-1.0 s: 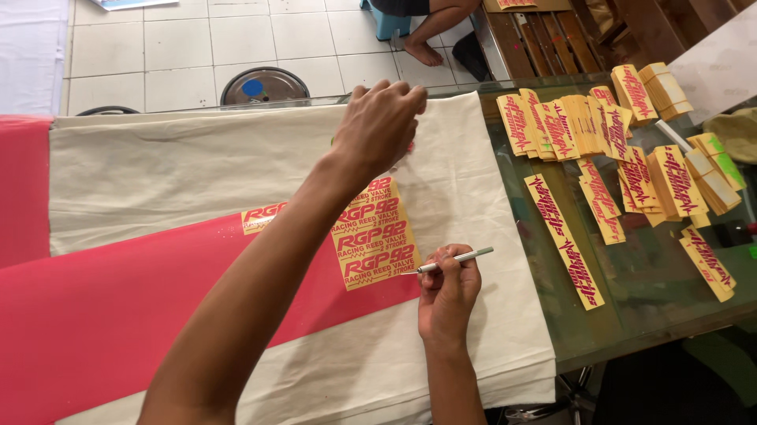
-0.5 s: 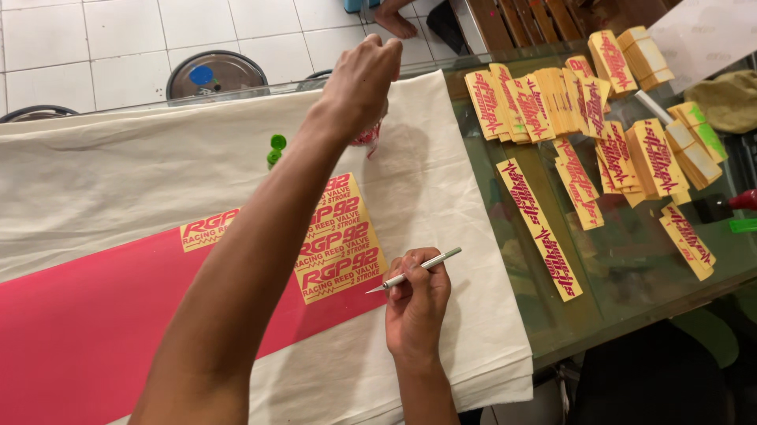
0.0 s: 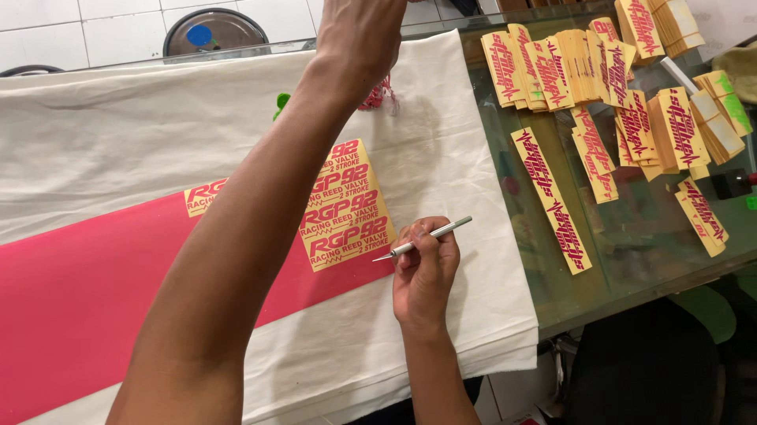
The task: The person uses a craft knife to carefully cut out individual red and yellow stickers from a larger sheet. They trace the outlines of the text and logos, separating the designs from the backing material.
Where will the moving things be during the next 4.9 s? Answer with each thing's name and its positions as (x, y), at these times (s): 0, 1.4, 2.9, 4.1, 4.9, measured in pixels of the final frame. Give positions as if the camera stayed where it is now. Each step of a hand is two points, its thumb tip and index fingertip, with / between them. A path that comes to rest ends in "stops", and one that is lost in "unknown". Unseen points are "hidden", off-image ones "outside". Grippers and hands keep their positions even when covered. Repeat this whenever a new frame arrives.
silver craft knife: (426, 238) (428, 238) (439, 106) (462, 102) (437, 173)
left hand: (365, 27)/(387, 31) (342, 62)/(366, 63) (397, 103)/(379, 81) (180, 180)/(185, 187) (294, 150)/(265, 116)
right hand: (415, 234)/(422, 245) (414, 236)/(421, 246) (420, 109)/(438, 107) (486, 92)/(456, 111) (423, 168)/(434, 169)

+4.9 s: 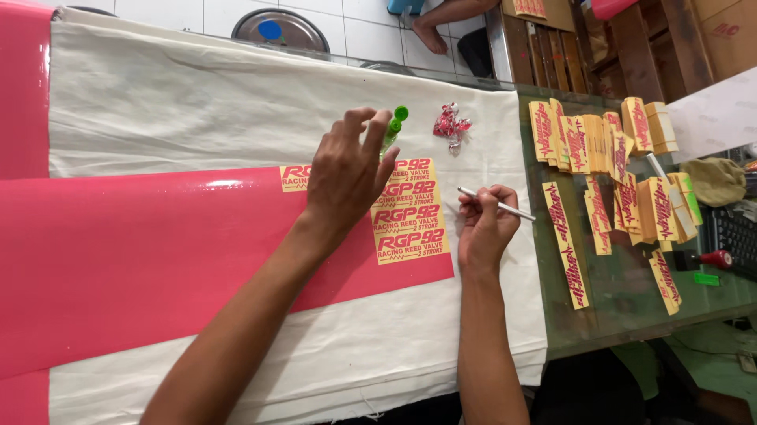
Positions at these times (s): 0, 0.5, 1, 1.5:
small green flip-cap bottle: (392, 132) (389, 127) (391, 122) (381, 110)
left hand: (395, 155)/(388, 122) (386, 145)/(393, 129) (385, 140)/(391, 121) (368, 104)/(351, 94)

